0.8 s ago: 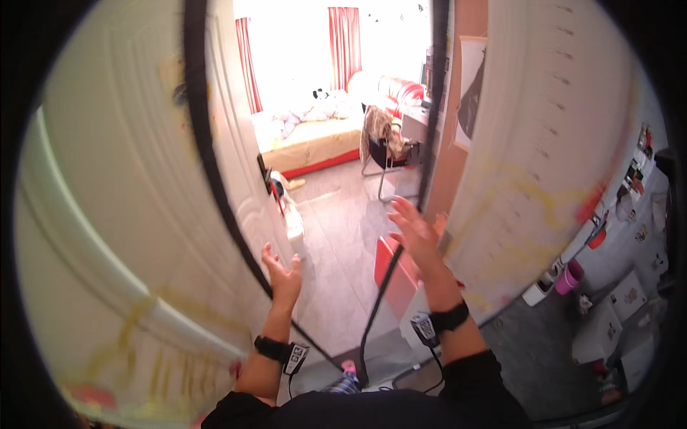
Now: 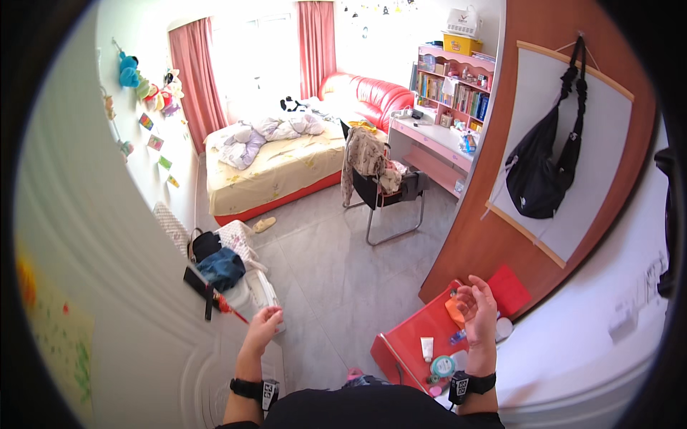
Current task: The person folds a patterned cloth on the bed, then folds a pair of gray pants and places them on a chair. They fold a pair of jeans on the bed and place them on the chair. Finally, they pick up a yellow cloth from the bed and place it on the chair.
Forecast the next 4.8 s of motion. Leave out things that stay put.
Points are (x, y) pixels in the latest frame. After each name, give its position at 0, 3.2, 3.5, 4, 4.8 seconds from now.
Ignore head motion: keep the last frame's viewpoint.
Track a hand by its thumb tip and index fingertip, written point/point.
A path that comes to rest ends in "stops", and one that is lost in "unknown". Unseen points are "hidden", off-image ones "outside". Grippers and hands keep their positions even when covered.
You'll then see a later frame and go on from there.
left hand: (279, 312)/(281, 310) (318, 140)/(319, 144) (319, 141)/(320, 144) (322, 144)/(323, 147) (292, 120)/(292, 122)

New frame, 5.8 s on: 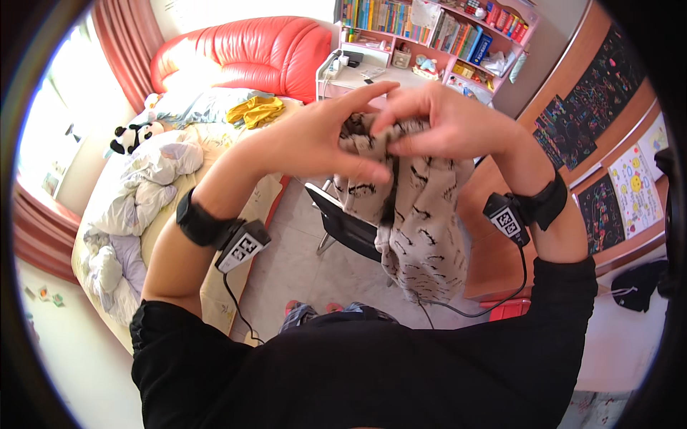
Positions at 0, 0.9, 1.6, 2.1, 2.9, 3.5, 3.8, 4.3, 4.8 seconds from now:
beige patterned pants: (416, 204) (263, 143) (228, 197) (177, 269) (259, 243) (274, 249) (260, 243) (271, 246) (286, 251)
left hand: (371, 174)/(392, 95) (155, 53)/(140, 2) (118, 143)/(100, 112) (66, 282)/(50, 272) (339, 231)/(332, 225) (215, 359)/(232, 363) (200, 332)/(197, 330) (273, 354)/(262, 376) (281, 353)/(276, 369)
right hand: (396, 150)/(377, 132) outside (293, 15)/(274, 7) (147, 134)/(132, 139) (286, 156)/(277, 159) (328, 189)/(335, 179) (327, 183)/(324, 181) (338, 171)/(339, 173) (376, 174)/(386, 164)

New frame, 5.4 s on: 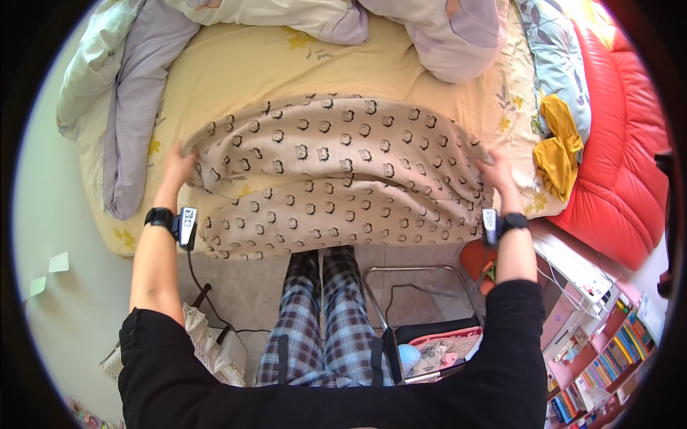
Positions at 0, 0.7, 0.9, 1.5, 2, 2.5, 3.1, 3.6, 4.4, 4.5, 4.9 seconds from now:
beige patterned pants: (341, 172) (359, 155) (347, 149) (342, 149) (347, 159) (328, 139) (330, 138) (324, 193) (341, 169) stops
left hand: (191, 152)/(183, 145) (221, 234)/(205, 227) (211, 221)/(204, 216) (206, 233)/(204, 203) (141, 207)/(147, 201) (181, 73)/(178, 73) (196, 94)/(183, 90) (159, 190)/(161, 188) (301, 142)/(296, 135) (301, 138)/(297, 133) (289, 125)/(284, 125)
right hand: (479, 161)/(484, 152) (464, 206)/(468, 205) (474, 207)/(476, 205) (477, 223)/(472, 200) (479, 241)/(478, 237) (499, 197)/(497, 202) (483, 218)/(485, 208) (507, 210)/(508, 200) (435, 244)/(448, 228) (436, 246)/(448, 232) (405, 245)/(406, 238)

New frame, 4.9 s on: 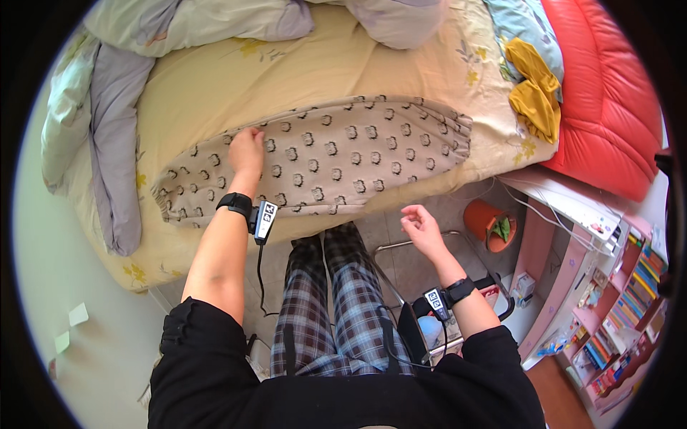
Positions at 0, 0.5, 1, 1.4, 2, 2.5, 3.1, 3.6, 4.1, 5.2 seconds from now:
beige patterned pants: (317, 158) (317, 158) (317, 158) (317, 158) (317, 158) (307, 150) (309, 165) (311, 168) (315, 172) (293, 168)
left hand: (261, 133)/(257, 134) (249, 125)/(246, 128) (356, 197)/(361, 196) (341, 172)/(342, 177) (188, 176)/(188, 179) (170, 210)/(153, 198) (177, 199)/(154, 179) (179, 197)/(162, 186) (179, 239)/(167, 232) (137, 203)/(135, 199)
right hand: (402, 221)/(402, 213) (375, 229)/(375, 224) (367, 208)/(369, 196) (454, 205)/(452, 207) (507, 245)/(502, 251) (464, 182)/(473, 167) (461, 149)/(472, 138) (464, 143)/(475, 133) (470, 169)/(483, 143) (463, 154)/(468, 147)

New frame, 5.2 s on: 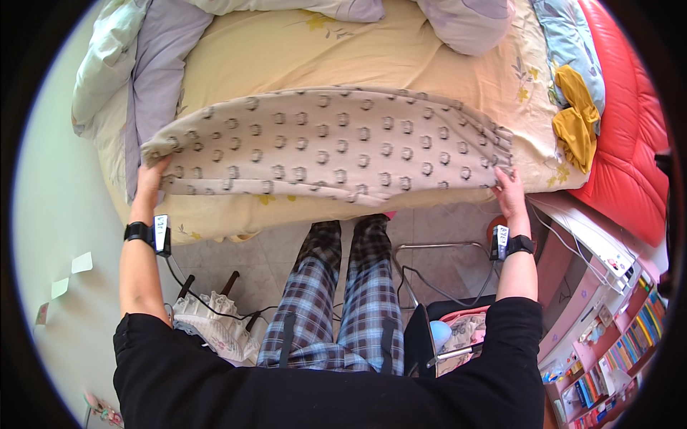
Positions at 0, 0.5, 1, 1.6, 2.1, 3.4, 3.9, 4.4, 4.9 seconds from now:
beige patterned pants: (335, 145) (380, 140) (380, 147) (380, 142) (397, 139) (494, 160) stops
left hand: (167, 155)/(166, 151) (187, 150)/(188, 146) (340, 214)/(344, 182) (288, 150)/(271, 122) (291, 133)/(287, 123) (311, 91)/(325, 76) (337, 100)/(342, 97) (329, 83)/(329, 81) (476, 213)/(480, 206)
right hand: (497, 168)/(503, 163) (469, 184)/(481, 180) (367, 181)/(375, 156) (429, 155)/(450, 144) (447, 159)/(458, 149) (382, 195)/(395, 197) (454, 236)/(458, 232) (481, 407)/(491, 397) (411, 419)/(414, 414)

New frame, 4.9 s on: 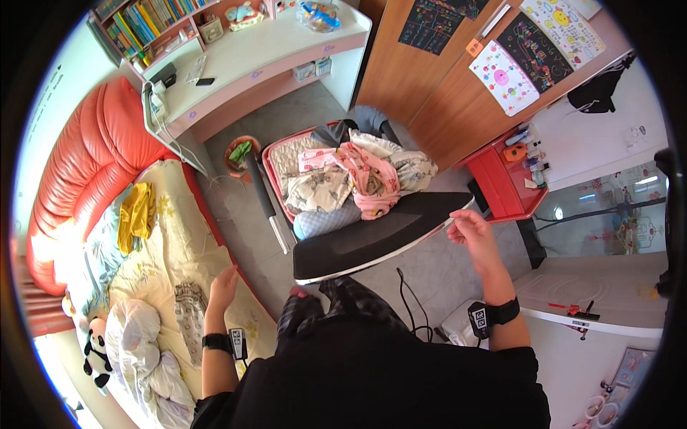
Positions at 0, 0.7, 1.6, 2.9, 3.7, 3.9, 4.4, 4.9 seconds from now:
pink patterned garment: (365, 177) (365, 177) (347, 195) (95, 246) (146, 231) stops
left hand: (235, 275)/(234, 268) (284, 249)/(289, 237) (337, 226)/(329, 219) unknown
right hand: (458, 221)/(452, 217) (461, 247)/(456, 244) (437, 182)/(431, 186) (531, 175)/(520, 151) (506, 198)/(500, 179) (509, 189)/(502, 179) (464, 165)/(457, 164) (407, 189)/(402, 181)

